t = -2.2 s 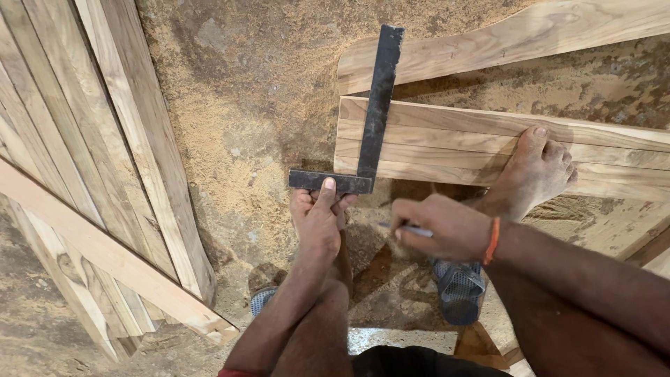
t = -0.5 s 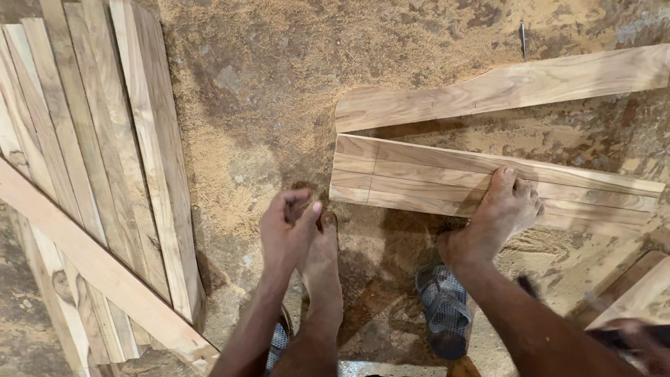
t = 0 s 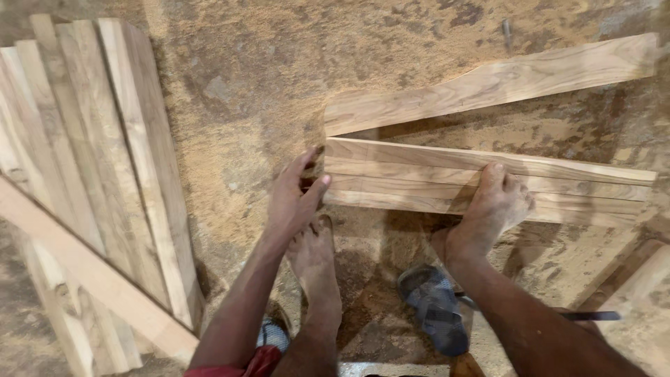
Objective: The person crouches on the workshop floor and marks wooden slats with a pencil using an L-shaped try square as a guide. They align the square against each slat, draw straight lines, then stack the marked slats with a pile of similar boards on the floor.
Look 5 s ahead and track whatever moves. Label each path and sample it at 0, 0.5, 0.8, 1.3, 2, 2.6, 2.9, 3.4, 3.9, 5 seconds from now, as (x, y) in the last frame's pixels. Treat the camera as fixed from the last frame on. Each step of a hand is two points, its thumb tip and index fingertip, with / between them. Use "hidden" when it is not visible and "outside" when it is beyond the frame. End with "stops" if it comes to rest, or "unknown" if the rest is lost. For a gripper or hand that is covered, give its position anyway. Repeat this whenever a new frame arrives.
black metal try square: (565, 315) (547, 280) stops
blue pen: (653, 288) outside outside hidden hidden hidden hidden hidden hidden hidden
bundle of wooden slats: (482, 178) (482, 178) (482, 178) (494, 177) (489, 175) (480, 169) (437, 159) (425, 159) (427, 133) (184, 129)
left hand: (325, 180)/(311, 152) (327, 186)/(310, 153) (332, 185)/(315, 144) (338, 180)/(328, 130) (345, 175)/(336, 126) (330, 187)/(323, 126) (279, 187)/(261, 125) (303, 169)/(319, 123) (293, 155)/(292, 122) (256, 260)/(203, 272)
right hand: (477, 219)/(498, 174) (659, 247)/(668, 227) (545, 198)/(573, 181) (491, 221)/(485, 175) (491, 186)/(506, 169) (507, 178)/(548, 175) (470, 188)/(525, 173) (591, 128)/(576, 140) (563, 124)/(553, 138) unknown

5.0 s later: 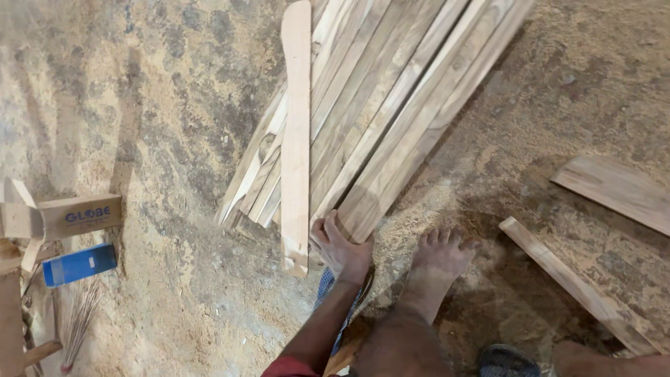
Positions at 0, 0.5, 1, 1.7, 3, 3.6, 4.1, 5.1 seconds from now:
bundle of wooden slats: (434, 110) (419, 111) (419, 147) stops
curved wooden slat: (628, 192) (628, 192) (628, 192) (628, 192) (628, 192) (628, 192) (628, 192) outside
brown curved wooden slat: hidden hidden hidden outside outside (664, 371) (652, 363) (629, 352)
left hand: (371, 235)/(331, 212) (408, 197)/(408, 158) (393, 194)/(394, 157) (437, 242)/(430, 196) (547, 276)/(566, 245) (510, 245)/(517, 235) (496, 234)/(505, 219) (568, 219)/(600, 183)

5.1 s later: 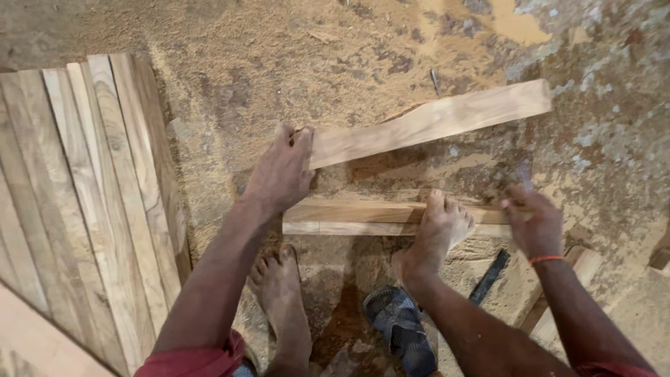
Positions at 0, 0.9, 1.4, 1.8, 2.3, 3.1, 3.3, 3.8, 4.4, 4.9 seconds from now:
blue pen: (524, 178) (483, 151) (478, 172) (493, 170) (499, 167) (504, 166) stops
curved wooden slat: (429, 121) (437, 177) (429, 193) (431, 192) stops
brown curved wooden slat: (414, 214) (414, 214) (414, 214) (420, 209) stops
left hand: (311, 168)/(307, 131) (311, 175)/(314, 180) (306, 189)/(303, 186) (317, 207)/(294, 175) (321, 208)/(286, 178) (319, 200)/(292, 171) (319, 200)/(293, 170) (315, 200)/(290, 172) (310, 206)/(287, 179) (313, 206)/(288, 172)
right hand: (504, 201)/(511, 189) (476, 182)/(475, 167) (478, 218)/(473, 180) (474, 236)/(478, 183) (477, 234)/(482, 181) (476, 229)/(483, 178) (478, 233)/(484, 177) (476, 233)/(491, 179) stops

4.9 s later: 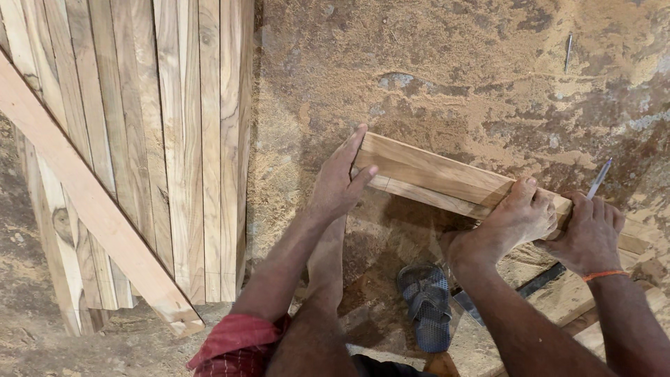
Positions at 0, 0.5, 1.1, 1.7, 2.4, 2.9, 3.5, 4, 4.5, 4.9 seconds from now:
blue pen: (598, 182) (601, 180) (601, 178) (601, 180) (586, 191) (563, 192) (589, 297) outside outside hidden
curved wooden slat: (500, 183) (503, 182) (504, 181) (504, 182) (488, 187) (475, 196) (466, 194) (472, 196) (489, 194) (496, 192)
brown curved wooden slat: (490, 199) (493, 197) (494, 196) (492, 198) (479, 203) (463, 211) (454, 210) (461, 210) (478, 212) (486, 210)
curved wooden slat: (586, 333) (586, 333) (586, 333) (586, 333) (586, 333) (586, 333) (591, 372) (599, 373) outside outside
left hand: (377, 168)/(360, 125) (382, 176)/(358, 125) (392, 190)/(355, 122) (388, 168)/(365, 117) (376, 171)/(370, 131) (358, 175)/(349, 142) (350, 175)/(340, 141) (351, 176)/(344, 141) (367, 175)/(356, 137) (375, 174)/(360, 133)
right hand: (531, 240)/(571, 191) (530, 243)/(572, 185) (533, 238)/(576, 186) (531, 240)/(571, 185) (523, 243)/(558, 194) (503, 251)/(544, 205) (486, 232)/(486, 197) (479, 218)/(492, 203) (480, 215)/(502, 209) outside

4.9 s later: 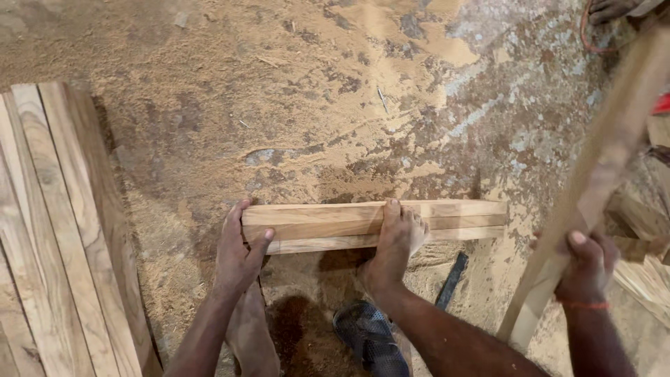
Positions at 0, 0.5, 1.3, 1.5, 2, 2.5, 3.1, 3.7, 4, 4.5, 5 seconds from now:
blue pen: hidden hidden hidden (622, 46) (422, 117) (405, 139) (429, 161) (422, 167) (416, 166) stops
curved wooden slat: (581, 199) (597, 177) outside (584, 52) (424, 156) (400, 172) (391, 188) (390, 192) (388, 191) stops
left hand: (270, 231)/(245, 200) (274, 237)/(238, 203) (337, 282)/(328, 230) (329, 270)/(315, 219) (272, 166)/(252, 127) (278, 186)/(273, 186) (265, 192)/(260, 189) (261, 195)/(261, 182) (257, 193)/(258, 180) (279, 224)/(243, 183) (278, 216)/(245, 182)
right hand: (573, 243)/(560, 236) outside/(656, 123) (661, 130)/(594, 76) (534, 142)/(557, 82) (408, 180)/(415, 130) (407, 178)/(406, 157) (425, 189)/(421, 178) (420, 188)/(415, 179) (416, 187)/(410, 179) stops

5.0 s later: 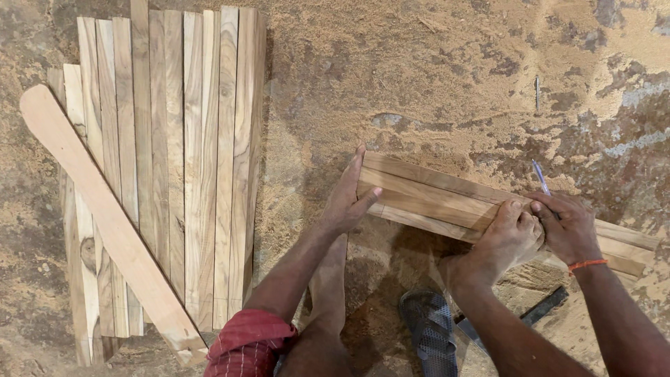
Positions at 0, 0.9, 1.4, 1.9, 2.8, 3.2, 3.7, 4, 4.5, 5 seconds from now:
blue pen: (541, 179) (541, 182) (595, 201) (600, 205) (605, 206) (602, 206) (597, 208) (583, 216) (569, 220) (564, 222)
curved wooden slat: (502, 197) (511, 200) (511, 200) (509, 198) (509, 198) (506, 199) (501, 203) (487, 207) (476, 208) (468, 207)
left hand: (381, 188)/(359, 147) (388, 176)/(382, 149) (390, 177)/(382, 153) (391, 175)/(384, 152) (393, 175)/(387, 151) (382, 177)/(376, 141) (373, 186)/(366, 149) (364, 191)/(356, 155) (355, 192)/(346, 158) (349, 192)/(338, 157)
right hand: (531, 203)/(526, 192) (529, 206)/(526, 194) (543, 238)/(572, 201) (532, 269)/(580, 206) (533, 265)/(582, 206) (528, 266)/(581, 207) (521, 263)/(575, 207) (517, 264)/(569, 216) (512, 267)/(560, 220) (506, 270)/(556, 221)

